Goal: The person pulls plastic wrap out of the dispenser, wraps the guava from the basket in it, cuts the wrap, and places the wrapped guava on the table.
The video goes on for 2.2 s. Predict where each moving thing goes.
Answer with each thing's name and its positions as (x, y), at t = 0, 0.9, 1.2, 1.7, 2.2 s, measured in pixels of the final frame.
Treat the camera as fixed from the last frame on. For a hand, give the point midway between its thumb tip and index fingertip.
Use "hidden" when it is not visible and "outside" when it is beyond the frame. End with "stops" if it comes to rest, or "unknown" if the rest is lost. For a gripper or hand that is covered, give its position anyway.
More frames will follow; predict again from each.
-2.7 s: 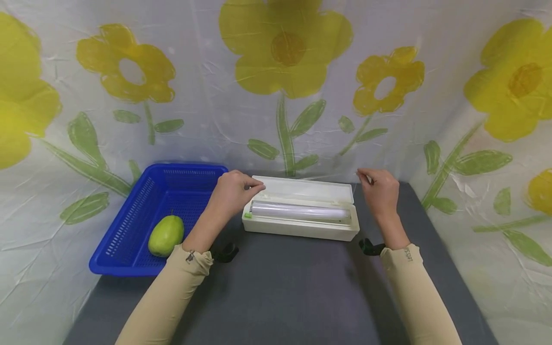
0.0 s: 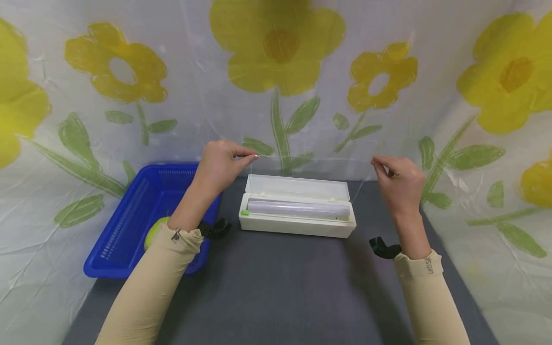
left hand: (253, 157) (252, 151) (251, 148) (253, 144) (253, 140)
right hand: (368, 158) (372, 151) (373, 148) (378, 145) (381, 140)

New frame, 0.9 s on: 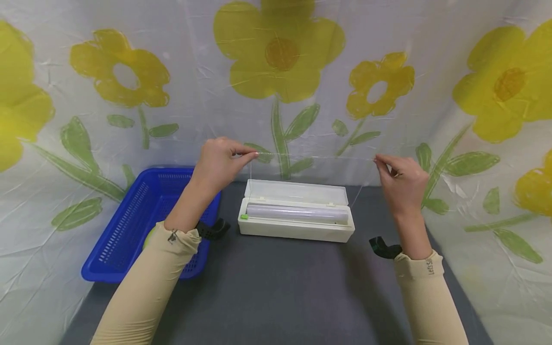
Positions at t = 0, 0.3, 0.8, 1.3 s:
right hand: (371, 156) (372, 154) (377, 150) (380, 145)

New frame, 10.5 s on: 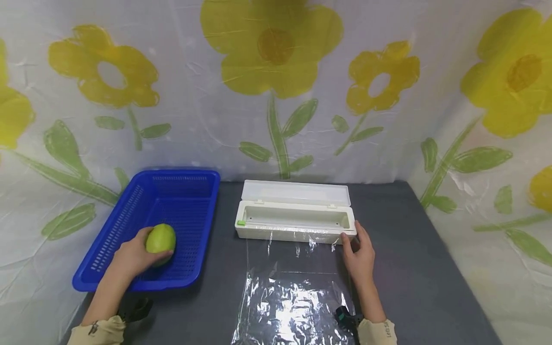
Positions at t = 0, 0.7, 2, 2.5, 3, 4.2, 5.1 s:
green guava: (160, 242) (160, 243) (180, 221) (199, 224) (226, 229) (292, 264) (302, 285)
left hand: (157, 238) (153, 247) (174, 223) (192, 227) (219, 232) (284, 265) (296, 284)

